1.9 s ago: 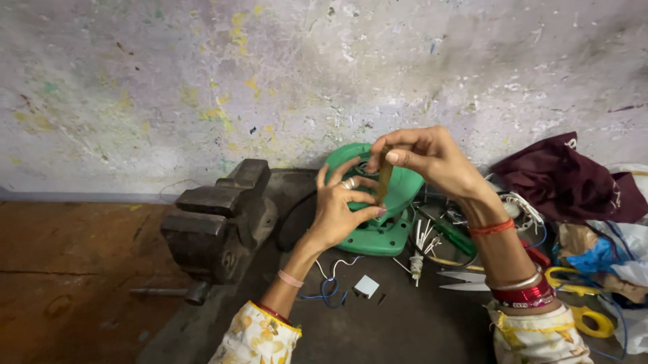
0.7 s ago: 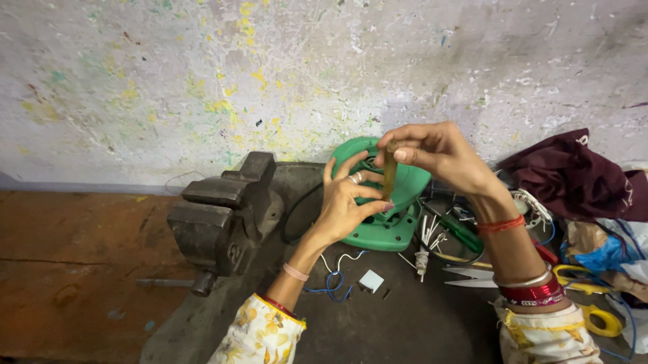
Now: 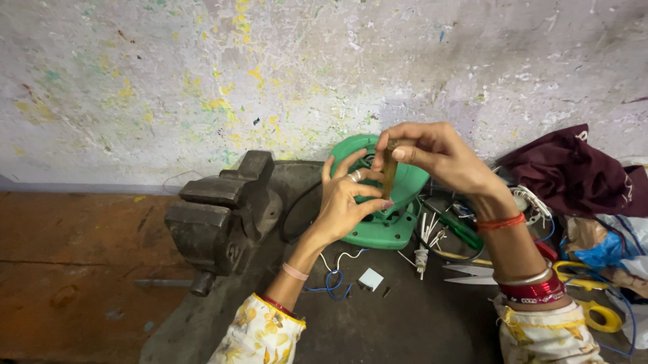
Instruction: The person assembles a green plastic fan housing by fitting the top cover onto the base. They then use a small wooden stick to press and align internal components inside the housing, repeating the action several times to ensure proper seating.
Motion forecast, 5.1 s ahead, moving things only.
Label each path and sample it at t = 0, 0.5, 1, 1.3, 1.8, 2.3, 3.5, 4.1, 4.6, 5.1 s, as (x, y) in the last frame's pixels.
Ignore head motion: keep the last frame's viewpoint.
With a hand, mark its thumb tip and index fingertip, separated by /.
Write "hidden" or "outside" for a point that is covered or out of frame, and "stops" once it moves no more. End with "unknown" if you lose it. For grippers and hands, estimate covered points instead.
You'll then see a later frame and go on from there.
right hand: (394, 153)/(379, 151) (392, 153)/(385, 142) (393, 148)/(390, 135) (400, 141)/(372, 130) (393, 150)/(383, 149) (387, 147)/(382, 142) (390, 143)/(371, 149) (393, 148)/(365, 136) (387, 154)/(382, 146) (398, 150)/(380, 137)

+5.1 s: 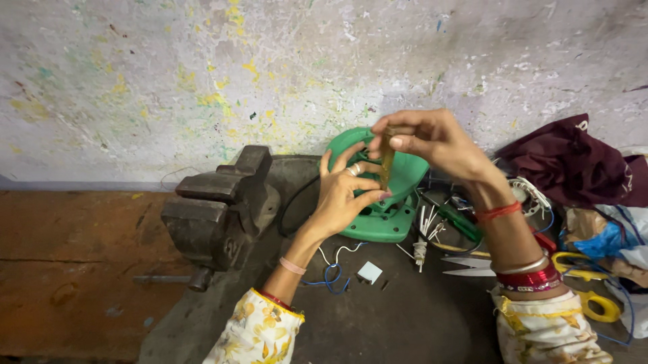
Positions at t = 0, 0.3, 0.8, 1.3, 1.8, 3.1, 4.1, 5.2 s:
green plastic blower fan housing: (379, 184) (378, 184) (377, 184) (374, 183) (372, 184) (372, 186) (374, 182) (389, 192)
amber stick-like screwdriver: (386, 162) (387, 164) (386, 164) (423, 128) hidden hidden hidden (405, 171)
left hand: (387, 199)/(385, 195) (385, 199)/(382, 195) (386, 198)/(384, 195) (330, 158)/(327, 146) (327, 158)/(330, 154) (317, 158)/(322, 180) (319, 156)/(325, 180) (342, 179)/(350, 199)
right hand: (391, 143)/(373, 130) (391, 147)/(379, 135) (386, 143)/(379, 129) (433, 102)/(425, 85) (453, 140)/(440, 130) (447, 135)/(435, 132) (364, 292)/(349, 272) (355, 171)/(347, 172)

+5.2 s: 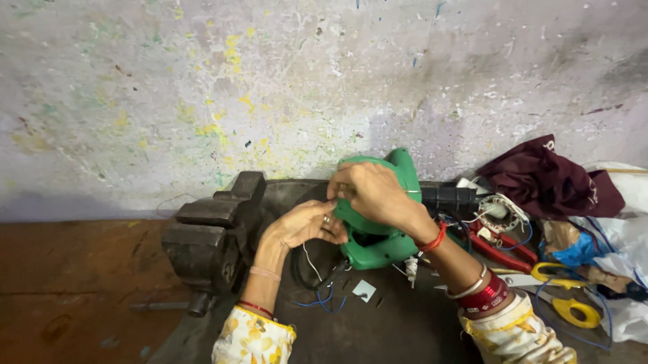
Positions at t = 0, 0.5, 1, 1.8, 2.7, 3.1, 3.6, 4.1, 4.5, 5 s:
amber stick-like screwdriver: (390, 192) (371, 187) (366, 189) hidden (346, 163) (338, 175) (339, 176) (336, 177) stops
left hand: (333, 200)/(340, 219) (321, 197)/(326, 215) (319, 199)/(324, 216) (317, 195)/(320, 218) (321, 207)/(320, 205) (315, 213)/(320, 200) (320, 213)/(322, 204) (320, 212)/(321, 205) (311, 199)/(318, 200) (329, 196)/(327, 191)
right hand: (344, 192)/(336, 194) (331, 192)/(323, 186) (333, 199)/(320, 192) (330, 178)/(327, 164) (357, 140)/(347, 139) (349, 150)/(339, 146) (350, 147)/(341, 144) (346, 149)/(337, 145) (340, 154)/(332, 144) (336, 153)/(323, 128)

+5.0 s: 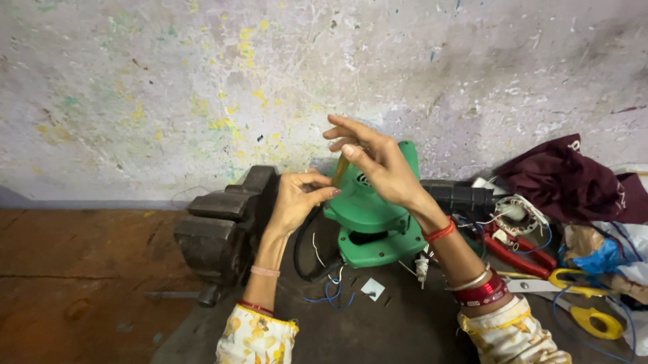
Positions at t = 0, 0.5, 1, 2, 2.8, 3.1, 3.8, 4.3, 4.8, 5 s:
left hand: (337, 192)/(334, 187) (333, 192)/(335, 187) (330, 194)/(329, 184) (328, 208)/(328, 202) (325, 207)/(328, 201) (327, 207)/(329, 200) (330, 191)/(331, 189) (332, 193)/(331, 185) stops
right hand: (342, 148)/(330, 122) (335, 163)/(332, 141) (338, 158)/(332, 134) (344, 153)/(338, 132) (344, 153)/(335, 134) (341, 160)/(332, 137) (335, 161)/(325, 136) (336, 158)/(326, 132) (334, 166)/(330, 135) (337, 160)/(329, 139)

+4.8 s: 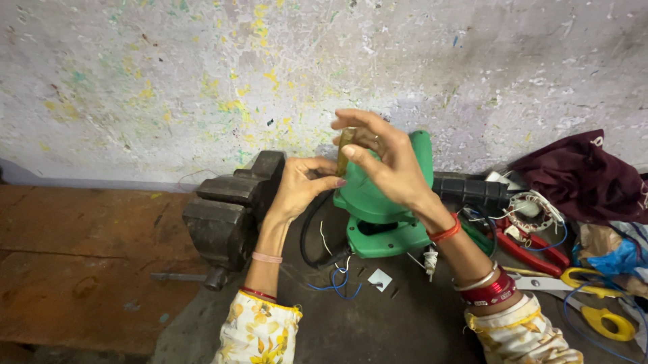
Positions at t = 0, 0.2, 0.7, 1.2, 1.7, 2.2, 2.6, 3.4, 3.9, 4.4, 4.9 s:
left hand: (343, 183)/(345, 172) (343, 184)/(346, 173) (342, 180)/(346, 171) (334, 195)/(338, 179) (340, 197)/(338, 191) (338, 198)/(338, 191) (338, 197)/(337, 191) (334, 202)/(336, 191) (335, 199)/(333, 192) (340, 186)/(338, 184) (341, 187)/(340, 183)
right hand: (348, 154)/(345, 121) (351, 149)/(343, 126) (349, 150)/(336, 124) (355, 143)/(352, 119) (355, 142)/(351, 120) (359, 141)/(353, 118) (357, 143)/(351, 120) (345, 153)/(340, 123) (328, 156)/(327, 126) (339, 143)/(332, 114) (335, 146)/(336, 123)

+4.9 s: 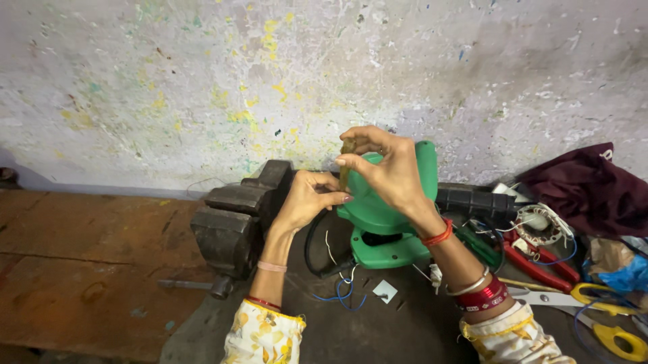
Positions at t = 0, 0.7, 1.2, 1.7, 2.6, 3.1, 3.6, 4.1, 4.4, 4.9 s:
right hand: (343, 158)/(345, 136) (340, 167)/(336, 144) (345, 165)/(345, 138) (347, 162)/(335, 141) (349, 163)/(328, 145) (340, 168)/(338, 146) (347, 162)/(342, 142) (347, 162)/(332, 139) (346, 160)/(336, 143) (346, 160)/(336, 137)

